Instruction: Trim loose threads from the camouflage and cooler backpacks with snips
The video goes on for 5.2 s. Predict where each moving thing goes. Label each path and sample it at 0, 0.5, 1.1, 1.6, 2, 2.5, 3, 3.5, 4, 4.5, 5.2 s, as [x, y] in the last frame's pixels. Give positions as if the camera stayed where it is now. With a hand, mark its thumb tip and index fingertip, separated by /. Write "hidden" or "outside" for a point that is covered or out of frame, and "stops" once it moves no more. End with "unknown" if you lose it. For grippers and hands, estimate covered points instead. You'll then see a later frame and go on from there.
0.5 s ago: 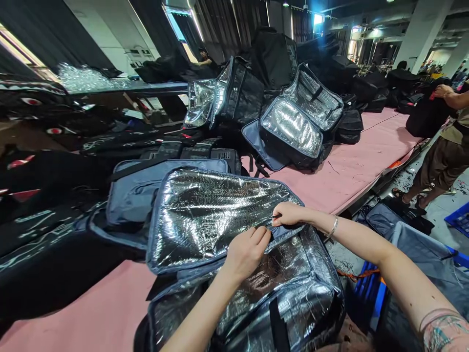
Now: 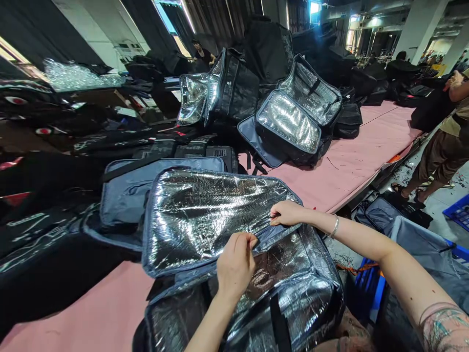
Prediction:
red-handled thread snips: [301, 203] [299, 200] [295, 204] [282, 211] [284, 209] [291, 206] [288, 206] [291, 209] [285, 216] stops
left hand: [249, 242]/[253, 246] [249, 243]/[254, 245] [225, 265]/[232, 272] [223, 264]/[226, 256] [244, 245]/[243, 242] [249, 245]/[251, 247] [249, 245]/[251, 249] [210, 273]/[213, 261] [220, 245]/[225, 247] stops
right hand: [270, 226]/[274, 224] [272, 219]/[272, 222] [265, 223]/[263, 215] [245, 236]/[249, 235] [246, 235]/[250, 235] [254, 223]/[253, 215] [261, 228]/[263, 229] [261, 227]/[260, 223] [249, 237]/[252, 234] [241, 244]/[245, 239] [243, 243]/[247, 238]

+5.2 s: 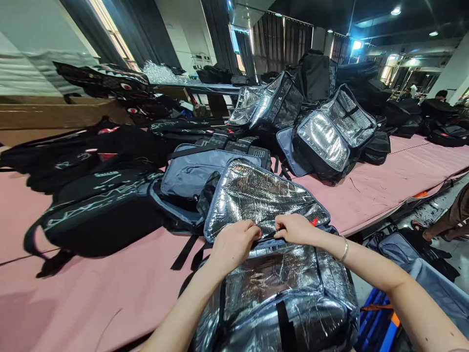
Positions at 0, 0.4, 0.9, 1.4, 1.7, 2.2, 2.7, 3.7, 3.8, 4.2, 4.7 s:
red-handled thread snips: [312, 224] [310, 225] [314, 221] [303, 209] [301, 211] [301, 216] [304, 216] [304, 218] [305, 218] [309, 209] [306, 211]
left hand: [257, 233]/[259, 237] [256, 232]/[259, 234] [256, 239]/[255, 241] [255, 232]/[252, 237] [254, 232]/[251, 236] [254, 230]/[250, 237] [254, 248]/[253, 239] [257, 241]/[257, 245] [259, 243]/[259, 248] stops
right hand: [274, 237]/[278, 233] [273, 237]/[277, 233] [279, 229]/[278, 224] [275, 228]/[273, 229] [272, 231]/[271, 231] [266, 239]/[266, 231] [268, 229]/[269, 229] [267, 230]/[270, 230] [268, 228]/[270, 228] [281, 226]/[279, 227] [275, 230]/[272, 232]

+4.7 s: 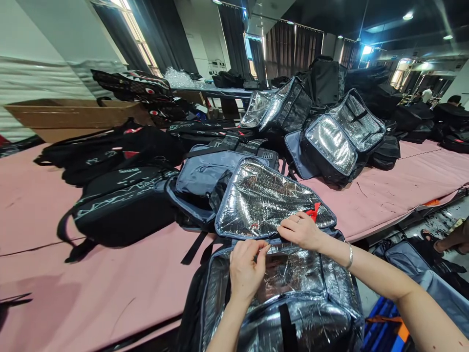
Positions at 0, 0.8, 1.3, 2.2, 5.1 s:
black cooler backpack with silver lining: [277, 256] [279, 257] [279, 250] [272, 244] [266, 250]
red-handled thread snips: [312, 213] [303, 223] [296, 229] [330, 217] hidden
left hand: [267, 246]/[268, 250] [249, 257]/[253, 255] [231, 248]/[236, 256] unknown
right hand: [282, 230]/[279, 232] [265, 232]/[267, 235] [278, 235]/[271, 239] [318, 235]/[307, 234] unknown

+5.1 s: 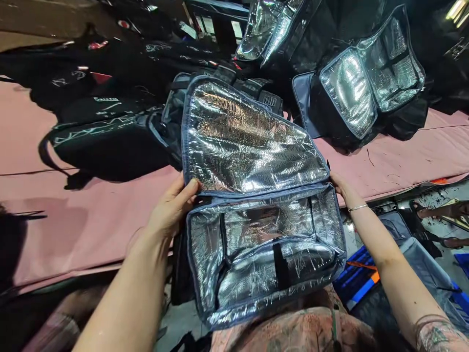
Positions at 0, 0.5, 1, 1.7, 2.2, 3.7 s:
black cooler backpack with silver lining: [260, 203] [244, 210] [229, 229] [229, 219] [224, 216] [244, 220]
red-handled thread snips: hidden [355, 176] [346, 189] [347, 190] [343, 189] [338, 196]
left hand: [200, 181]/[202, 173] [152, 221]/[151, 206] unknown

